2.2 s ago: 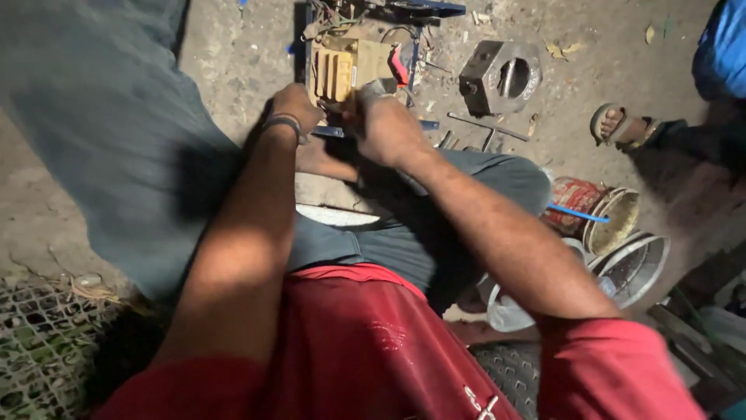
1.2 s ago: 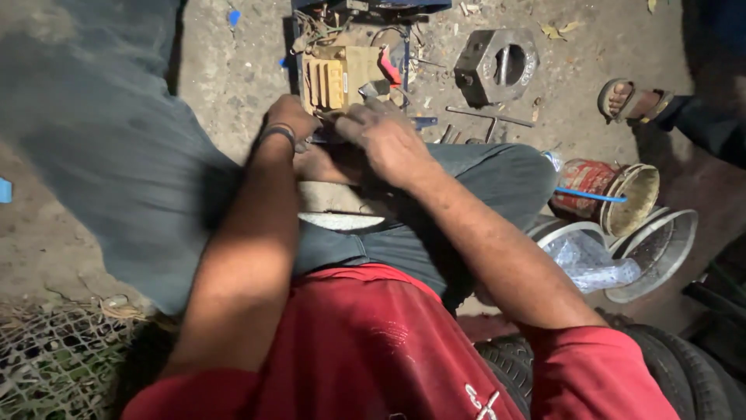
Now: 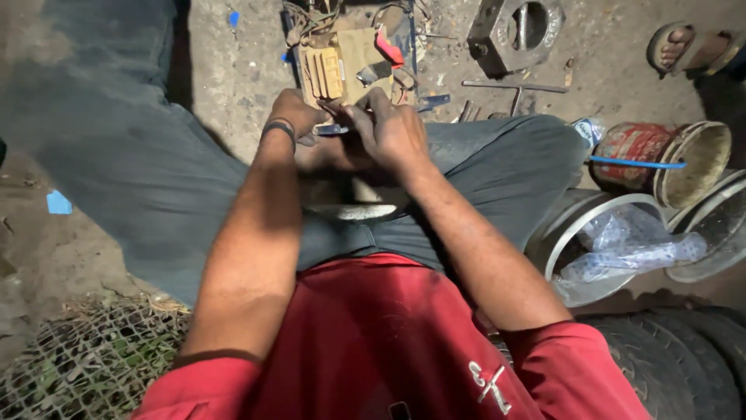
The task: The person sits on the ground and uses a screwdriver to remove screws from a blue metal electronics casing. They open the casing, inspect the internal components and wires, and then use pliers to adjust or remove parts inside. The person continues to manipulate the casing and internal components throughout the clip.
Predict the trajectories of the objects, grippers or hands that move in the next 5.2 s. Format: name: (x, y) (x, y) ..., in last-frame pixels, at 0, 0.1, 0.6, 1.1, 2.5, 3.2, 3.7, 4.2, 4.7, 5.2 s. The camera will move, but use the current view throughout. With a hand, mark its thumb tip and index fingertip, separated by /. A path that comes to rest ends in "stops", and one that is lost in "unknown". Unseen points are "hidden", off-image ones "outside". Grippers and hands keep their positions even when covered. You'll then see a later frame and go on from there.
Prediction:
red-handled screwdriver: (337, 108) (334, 110) (341, 114) (347, 114) (362, 114) (358, 114) (351, 114) (358, 115) (379, 115) (400, 84)
blue metal electronics casing: (364, 41) (361, 43) (364, 46) (361, 44) (369, 46) (368, 48) (370, 46) (376, 42) (376, 46) (364, 90)
left hand: (328, 115)/(325, 106) (328, 115)/(325, 108) (328, 115)/(325, 107) (325, 114)/(324, 106) (322, 109)/(304, 99) (317, 109)/(302, 101) (312, 102)/(293, 79) (314, 103)/(305, 90) (306, 99)/(309, 98) (321, 104)/(309, 96)
right hand: (350, 111)/(361, 103) (344, 137)/(354, 114) (356, 143)/(351, 114) (359, 121)/(364, 102) (361, 117)/(370, 101) (360, 121)/(364, 102) (360, 115)/(366, 93) (364, 119)/(369, 102) (392, 116)/(392, 107) (413, 84)/(419, 74)

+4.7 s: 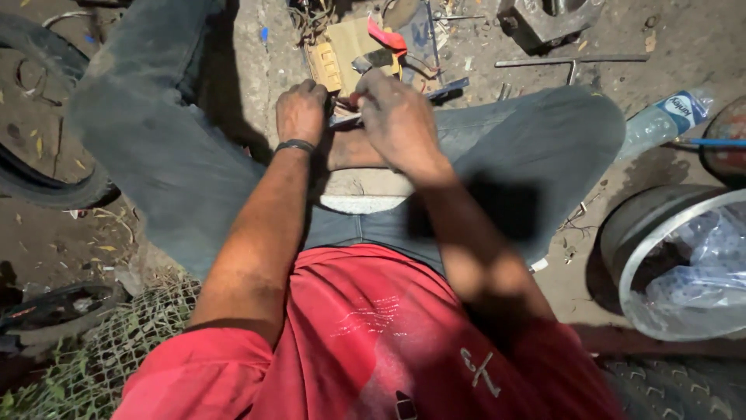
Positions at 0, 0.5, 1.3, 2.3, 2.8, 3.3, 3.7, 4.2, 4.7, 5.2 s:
red-handled screwdriver: (352, 100) (377, 69) (375, 72) (371, 74) (347, 96) (327, 110) (327, 108) (341, 106) (331, 108) (356, 81)
blue metal electronics casing: (385, 41) (375, 86) (370, 100) (371, 93) (374, 69) (374, 61) (375, 63) (375, 63) (376, 63) (354, 39)
left hand: (319, 98)/(322, 97) (333, 102)/(320, 95) (326, 99)/(318, 94) (322, 97)/(310, 95) (321, 95)/(312, 83) (327, 107)/(316, 97) (327, 109)/(319, 97) (329, 111)/(320, 95) (332, 111)/(318, 93) (302, 83)/(305, 84)
right hand: (366, 101)/(364, 92) (391, 68)/(395, 57) (386, 73)/(388, 60) (384, 72)/(387, 64) (359, 86)/(364, 83) (335, 106)/(338, 101) (336, 106)/(339, 100) (349, 91)/(356, 93) (338, 109)/(336, 102) (370, 74)/(374, 65)

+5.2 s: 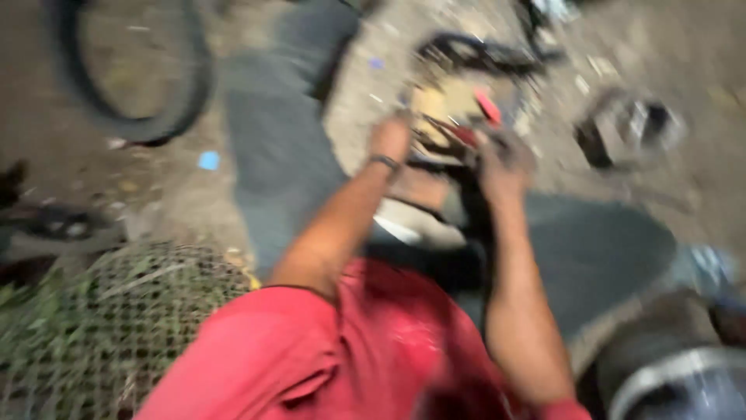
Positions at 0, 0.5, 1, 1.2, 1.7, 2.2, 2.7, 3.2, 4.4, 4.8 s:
red-handled screwdriver: (463, 135) (461, 136) (461, 136) (464, 135) (525, 119) (523, 119) (517, 119) (513, 113) (510, 97) (510, 97)
left hand: (403, 117)/(404, 118) (415, 137)/(411, 129) (410, 136)/(414, 124) (412, 135)/(415, 128) (414, 138)/(410, 129) (410, 131)/(407, 128) (412, 135)/(412, 124) (414, 130)/(412, 121) (409, 78)/(405, 90) (414, 83)/(412, 86)
right hand: (479, 134)/(484, 128) (474, 138)/(477, 133) (475, 139)/(479, 135) (479, 137)/(482, 132) (546, 125)/(546, 123) (544, 123)/(546, 120) (537, 124)/(539, 120) (534, 115)/(533, 115) (412, 107)/(499, 61) (411, 102)/(475, 68)

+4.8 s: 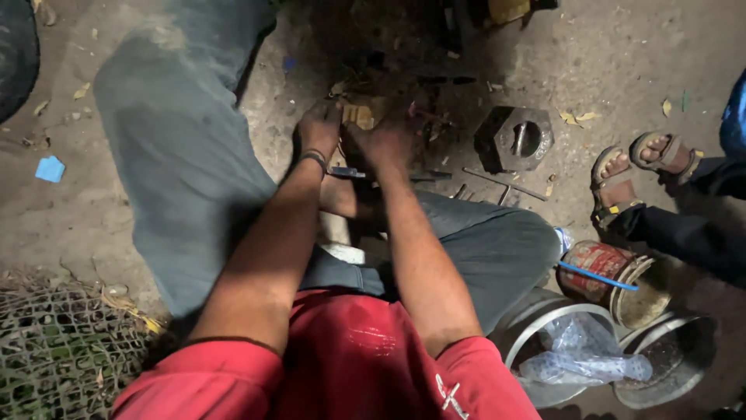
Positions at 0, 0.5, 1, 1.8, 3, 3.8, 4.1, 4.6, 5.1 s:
yellow transformer: (367, 117) (409, 130) (425, 135) (426, 137) (433, 134) (547, 183) (561, 222) stops
bundle of yellow and red wires: hidden (362, 131) (377, 132) (378, 157) (313, 157) (320, 149) (322, 140) (319, 43) (328, 29)
left hand: (341, 96)/(337, 97) (340, 103)/(336, 104) (334, 104)/(327, 98) (379, 157)/(375, 142) (306, 162)/(309, 137) (314, 155)/(313, 135) (295, 150)/(294, 133) (293, 73)/(282, 71) (298, 37)/(287, 44)
right hand: (339, 117)/(402, 87) (407, 129)/(436, 104) (432, 128)/(439, 111) (436, 129)/(445, 128) (445, 128)/(468, 123) (572, 210)/(570, 182) (563, 179)/(548, 160) (588, 185)/(580, 178) (468, 137)/(472, 140)

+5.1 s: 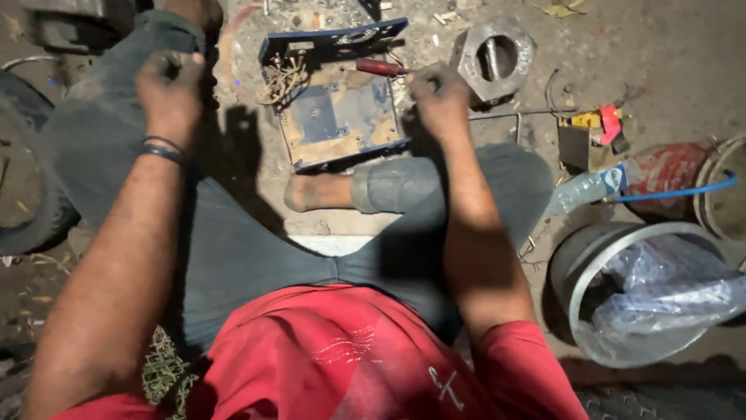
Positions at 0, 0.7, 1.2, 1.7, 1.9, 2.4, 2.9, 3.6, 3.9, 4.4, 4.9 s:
blue metal electronics casing: (338, 103) (331, 103) (339, 103) (366, 113) (366, 114) (369, 123) (320, 94) (329, 116) (322, 116) (332, 134) (336, 127)
bundle of yellow and red wires: (221, 35) (340, 122) (336, 135) (353, 157) (353, 159) (318, 185) (315, 146) (321, 144) (337, 153) (320, 96) (340, 90)
left hand: (196, 54)/(192, 65) (282, 67)/(247, 44) (293, 72)/(271, 32) (296, 131)/(287, 75) (299, 131)/(288, 78) (295, 140)/(296, 87) (249, 55)/(228, 27) (269, 85)/(248, 86) (274, 77)/(265, 69) (272, 68)/(264, 87) (257, 58)/(258, 89)
right hand: (412, 80)/(419, 81) (374, 75)/(371, 62) (347, 89)/(353, 86) (340, 155)/(338, 144) (345, 149)/(338, 136) (324, 154)/(318, 120) (342, 157)/(329, 147) (327, 162)/(330, 154) (346, 129)/(355, 125) (324, 110)/(336, 103) (334, 99)/(339, 83)

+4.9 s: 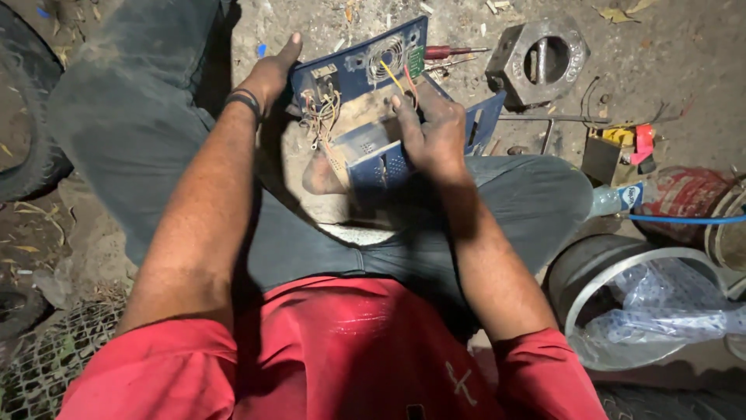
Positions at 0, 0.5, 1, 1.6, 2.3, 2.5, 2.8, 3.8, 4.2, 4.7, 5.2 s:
blue metal electronics casing: (379, 117) (424, 139) (375, 154) (381, 163) (417, 184) (340, 197) (342, 200) (343, 218) (344, 210) (344, 184) (344, 180)
bundle of yellow and red wires: (399, 84) (503, 124) hidden hidden (500, 152) (417, 242) (394, 270) (367, 279) (364, 260) (366, 246) (330, 207)
left hand: (303, 28)/(292, 58) (318, 65)/(320, 61) (421, 263)/(410, 248) (434, 256)/(443, 234) (311, 196)/(314, 164) (191, 133)/(243, 116) (213, 109)/(267, 112) (254, 108)/(303, 120) (245, 98)/(309, 103) (277, 152)/(264, 106) (257, 140)/(260, 100)
right hand: (396, 96)/(404, 79) (534, 54)/(507, 68) (502, 93)/(469, 129) (488, 106)/(458, 133) (517, 91)/(486, 97) (492, 177)/(480, 172) (434, 261)/(416, 250) (320, 182)/(311, 170) (322, 185)/(318, 172) (345, 162)/(343, 171) (339, 142)/(339, 111)

